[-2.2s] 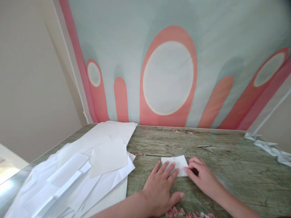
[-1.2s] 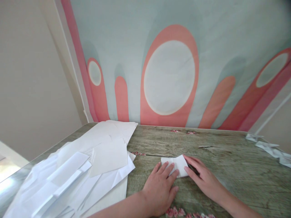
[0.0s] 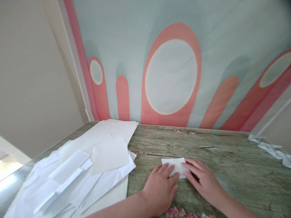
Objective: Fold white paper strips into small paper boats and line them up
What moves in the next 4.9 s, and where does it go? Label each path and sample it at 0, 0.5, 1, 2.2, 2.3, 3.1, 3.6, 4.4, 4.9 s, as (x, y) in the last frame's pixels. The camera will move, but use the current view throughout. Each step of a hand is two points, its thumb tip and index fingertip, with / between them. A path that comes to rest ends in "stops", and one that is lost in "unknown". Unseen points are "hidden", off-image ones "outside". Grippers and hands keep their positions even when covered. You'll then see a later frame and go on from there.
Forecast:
left hand: (179, 187)/(182, 176) (175, 182)/(179, 177) (173, 180)/(179, 175) (182, 196)/(183, 176) stops
right hand: (186, 173)/(182, 165) (186, 175)/(182, 165) (186, 175)/(183, 161) (193, 170)/(187, 161) (194, 168)/(189, 161) (198, 171)/(188, 167) (199, 171)/(187, 167) (183, 185)/(177, 171) (182, 188)/(177, 172)

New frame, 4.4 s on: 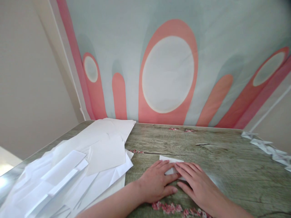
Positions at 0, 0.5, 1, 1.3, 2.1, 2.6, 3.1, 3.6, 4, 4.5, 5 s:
folded white paper: (173, 167) (173, 166) (173, 162) stops
left hand: (178, 193)/(182, 175) (175, 187)/(178, 176) (174, 183)/(176, 171) (175, 183)/(176, 170) (175, 185)/(172, 172) (175, 185)/(173, 172) (175, 186)/(174, 171) (175, 185)/(173, 170) (166, 181)/(163, 173) (166, 182)/(162, 175) (168, 178)/(165, 173)
right hand: (180, 182)/(174, 168) (178, 185)/(174, 170) (181, 173)/(175, 166) (184, 174)/(175, 170) (184, 177)/(175, 173) (194, 175)/(187, 175) (186, 177)/(175, 172) (184, 176)/(175, 172) (183, 177)/(174, 172) (191, 173)/(184, 175) (192, 173)/(184, 174)

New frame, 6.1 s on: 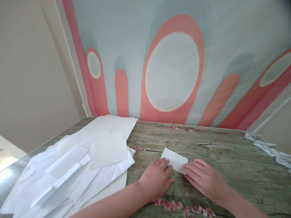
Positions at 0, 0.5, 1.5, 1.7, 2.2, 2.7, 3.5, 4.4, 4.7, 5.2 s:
right hand: (188, 175)/(182, 173) (185, 171)/(180, 173) (179, 161)/(181, 166) (179, 160)/(182, 165) (179, 159)/(182, 165) (179, 160)/(182, 165) (178, 163)/(178, 158) (188, 161)/(188, 150) (187, 162)/(183, 154) (184, 169)/(176, 167)

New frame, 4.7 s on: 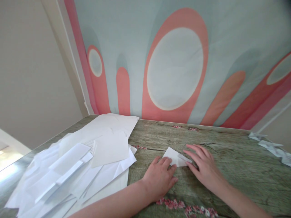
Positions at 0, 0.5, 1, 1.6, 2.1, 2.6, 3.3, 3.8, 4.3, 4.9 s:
left hand: (179, 181)/(177, 167) (178, 179)/(177, 167) (168, 168)/(167, 163) (171, 172)/(171, 165) (170, 176)/(174, 171) (173, 175)/(172, 171) (172, 173)/(175, 171) (173, 171)/(174, 172) (169, 165)/(171, 167) (168, 163)/(167, 165)
right hand: (189, 161)/(185, 153) (186, 168)/(178, 166) (188, 170)/(178, 165) (183, 172)/(178, 167) (183, 171)/(178, 168) (182, 172)/(176, 165) (182, 172)/(177, 167) (182, 172)/(174, 167) (184, 174)/(172, 166) (190, 177)/(171, 169)

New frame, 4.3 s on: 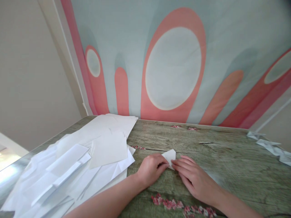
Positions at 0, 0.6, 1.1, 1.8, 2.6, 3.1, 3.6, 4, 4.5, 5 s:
left hand: (168, 165)/(169, 168) (166, 163)/(165, 165) (165, 162)/(165, 163) (164, 163)/(166, 159) (165, 163)/(167, 160) (170, 169)/(172, 164) (176, 180)/(174, 164) (172, 177)/(172, 163) (164, 167)/(162, 157) (163, 162)/(162, 152)
right hand: (182, 174)/(170, 166) (188, 177)/(169, 169) (188, 179)/(169, 173) (187, 179)/(170, 174) (183, 178)/(169, 173) (182, 174)/(169, 168) (184, 174)/(171, 167) (183, 173)/(170, 167) (184, 173)/(171, 168) (182, 175)/(169, 170)

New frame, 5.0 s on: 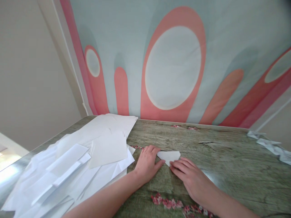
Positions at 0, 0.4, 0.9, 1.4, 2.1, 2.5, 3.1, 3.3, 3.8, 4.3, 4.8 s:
folded white paper: (169, 157) (167, 159) (168, 161) (169, 162) (170, 166) stops
left hand: (163, 161)/(161, 152) (161, 161)/(159, 154) (161, 161)/(158, 153) (163, 162)/(158, 154) (164, 167)/(159, 156) (165, 167)/(161, 159) (165, 168)/(165, 159) (168, 172)/(167, 160) (168, 173)/(166, 162) (165, 165)/(166, 163) (165, 164)/(171, 164)
right hand: (182, 175)/(169, 169) (174, 178)/(166, 170) (180, 164)/(175, 163) (177, 161)/(177, 157) (179, 165)/(180, 160) (179, 166)/(180, 160) (179, 167)/(176, 158) (178, 168)/(174, 158) (174, 167)/(176, 168) (175, 162)/(176, 165) (177, 164)/(171, 164)

